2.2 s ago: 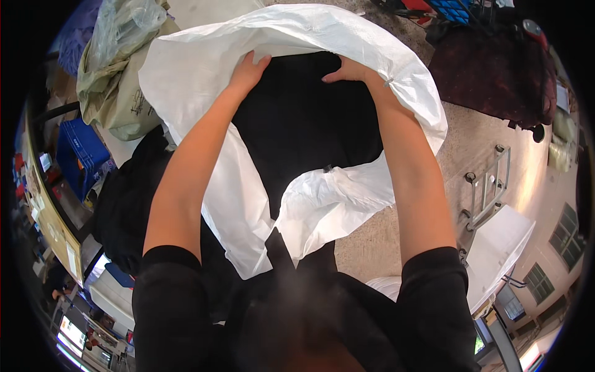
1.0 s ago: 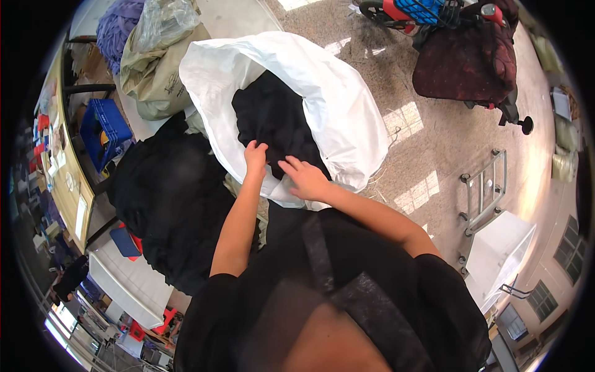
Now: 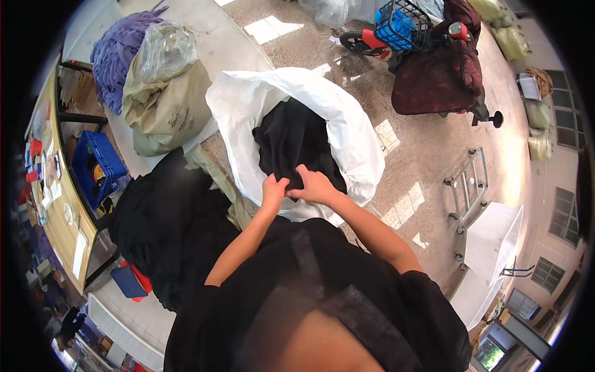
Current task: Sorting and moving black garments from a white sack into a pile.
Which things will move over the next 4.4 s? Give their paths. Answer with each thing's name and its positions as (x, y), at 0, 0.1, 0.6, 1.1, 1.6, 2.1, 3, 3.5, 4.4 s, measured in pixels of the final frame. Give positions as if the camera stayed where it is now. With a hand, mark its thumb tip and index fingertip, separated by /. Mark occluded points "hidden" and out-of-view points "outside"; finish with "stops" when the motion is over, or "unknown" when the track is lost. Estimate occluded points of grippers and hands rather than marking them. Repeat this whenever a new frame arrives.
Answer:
bundle of black garments: (295, 149) (295, 148) (285, 148) (277, 151) (279, 149) (331, 138) (254, 131) (128, 169) (187, 245)
left hand: (287, 179)/(288, 174) (287, 178)/(289, 174) (290, 168)/(287, 168) (307, 190)/(300, 174) (299, 181)/(298, 180) (278, 207)/(280, 200) (130, 320)/(124, 298) (105, 316)/(98, 304) (141, 322)/(141, 320)
right hand: (291, 194)/(301, 174) (294, 202)/(302, 179) (302, 214)/(302, 199) (304, 166)/(307, 170) (303, 187)/(303, 183) (395, 160)/(374, 140) unknown

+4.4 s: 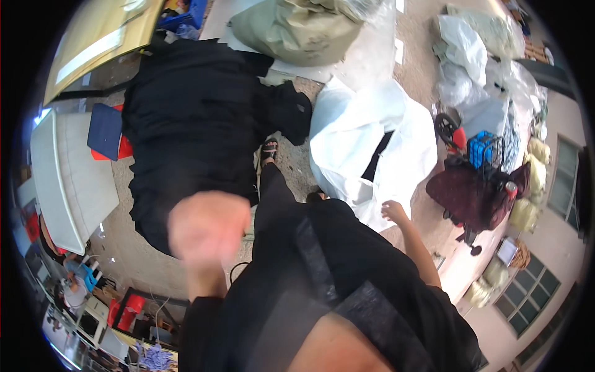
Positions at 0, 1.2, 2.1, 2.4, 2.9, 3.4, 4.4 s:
single black garment: (288, 112) (286, 148) (323, 219) (318, 219) (300, 187) (300, 161) (204, 147)
left hand: (236, 234)/(238, 230) (273, 203)/(261, 192) (300, 240)/(305, 223) (328, 267)/(337, 267) (295, 192)/(305, 171) (289, 176)/(292, 166) (260, 188)/(259, 185)
right hand: (383, 212)/(382, 209) (276, 156)/(275, 155) (358, 207)/(359, 194) (311, 178)/(303, 172) (321, 220)/(319, 210) (325, 205)/(337, 197) (370, 238)/(374, 232)

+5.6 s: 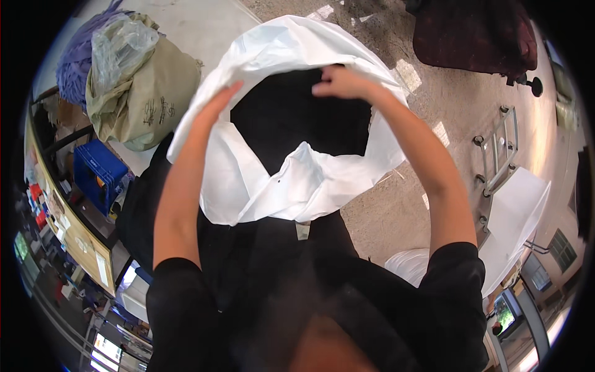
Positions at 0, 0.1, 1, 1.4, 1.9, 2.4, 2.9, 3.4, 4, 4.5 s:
white woven sack: (288, 126) (291, 112) (308, 134) (308, 134) (308, 134) (308, 134) (316, 150) (316, 159) (318, 158) (297, 150)
bundle of black garments: (297, 112) (297, 112) (292, 128) (301, 130) (308, 146) (298, 177) (288, 160) (288, 160) (294, 161) (293, 184)
left hand: (246, 80)/(235, 82) (253, 49)/(241, 53) (294, 224)/(300, 221) (293, 171)/(306, 176) (324, 234)/(329, 221) (245, 255)/(248, 224) (310, 223)/(308, 219) (305, 232)/(300, 226) (316, 209)/(314, 204) (285, 215)/(301, 205)
right hand: (322, 88)/(321, 73) (331, 33)/(336, 30) (319, 163)/(314, 146) (310, 191)/(308, 185) (328, 132)/(329, 120) (321, 111)/(323, 99) (352, 218)/(350, 217) (346, 186)/(345, 185) (334, 190)/(332, 186) (315, 231)/(316, 227)

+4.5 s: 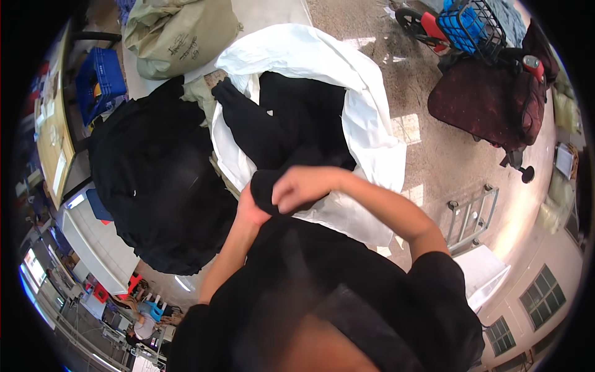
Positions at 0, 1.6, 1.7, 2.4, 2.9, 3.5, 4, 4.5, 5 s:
bundle of black garments: (284, 144) (246, 152) (245, 153) (73, 346) (82, 177) (109, 168) (148, 178) stops
black ribbed-hem garments: hidden hidden hidden (136, 248) (136, 248) (136, 248) (231, 112) (198, 212) (128, 233)
left hand: (260, 175)/(278, 172) (238, 208)/(259, 204) (237, 212)/(258, 209) (175, 245)/(163, 223) (125, 233)/(98, 218) (88, 199)/(92, 189) (170, 203)/(169, 198) (182, 220)/(197, 216) (122, 206)/(139, 201)
right hand: (285, 195)/(286, 193) (243, 225)/(267, 190) (248, 222)/(268, 190) unknown

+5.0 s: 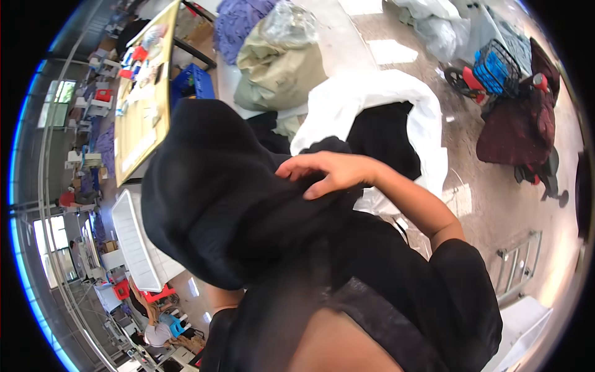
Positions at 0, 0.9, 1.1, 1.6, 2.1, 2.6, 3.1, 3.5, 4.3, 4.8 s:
white woven sack: (374, 135) (374, 135) (374, 135) (374, 135) (379, 144) (385, 172) (361, 154) (365, 150) stops
black ribbed-hem garments: (237, 191) (239, 114) (226, 108) (231, 178) (231, 178) (231, 178) hidden hidden hidden hidden
bundle of black garments: (386, 138) (386, 138) (386, 138) (386, 138) (386, 138) (386, 138) (386, 138) (395, 130) (379, 141) (350, 149)
left hand: (242, 166)/(259, 169) (205, 166)/(216, 162) (228, 209)/(233, 206) (251, 231)/(256, 228) (295, 169)/(298, 163) (356, 216)/(352, 209) (354, 90)/(349, 82) (397, 127)/(411, 110) (388, 127)/(392, 116) (300, 151)/(305, 132)
right hand: (311, 196)/(283, 177) (131, 86)/(137, 86) (98, 153)/(101, 149) (221, 191)/(221, 190) (390, 156)/(389, 152) (439, 162)/(442, 156) (426, 101)/(432, 99) (412, 134)/(425, 120) (400, 154)/(412, 142) (332, 158)/(338, 150)

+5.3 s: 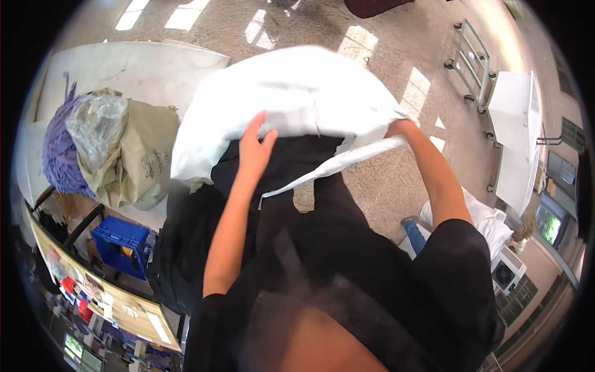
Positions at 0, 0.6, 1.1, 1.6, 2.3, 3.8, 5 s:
white woven sack: (293, 116) (281, 122) (277, 112) (277, 112) (277, 112) (277, 112) (297, 108)
bundle of black garments: (274, 163) (274, 163) (274, 163) (244, 147) (251, 140) (261, 143) (206, 175)
left hand: (273, 133)/(263, 115) (298, 84)/(286, 81) (266, 125)/(261, 122) (203, 186)/(216, 181) (243, 175)/(248, 174) (276, 172)/(276, 170) (148, 234)/(156, 219)
right hand: (388, 142)/(383, 127) (314, 137)/(314, 129) (290, 131)/(288, 127) (239, 166)/(242, 136) (279, 145)/(271, 141) (302, 165)/(296, 151) (342, 139)/(340, 137)

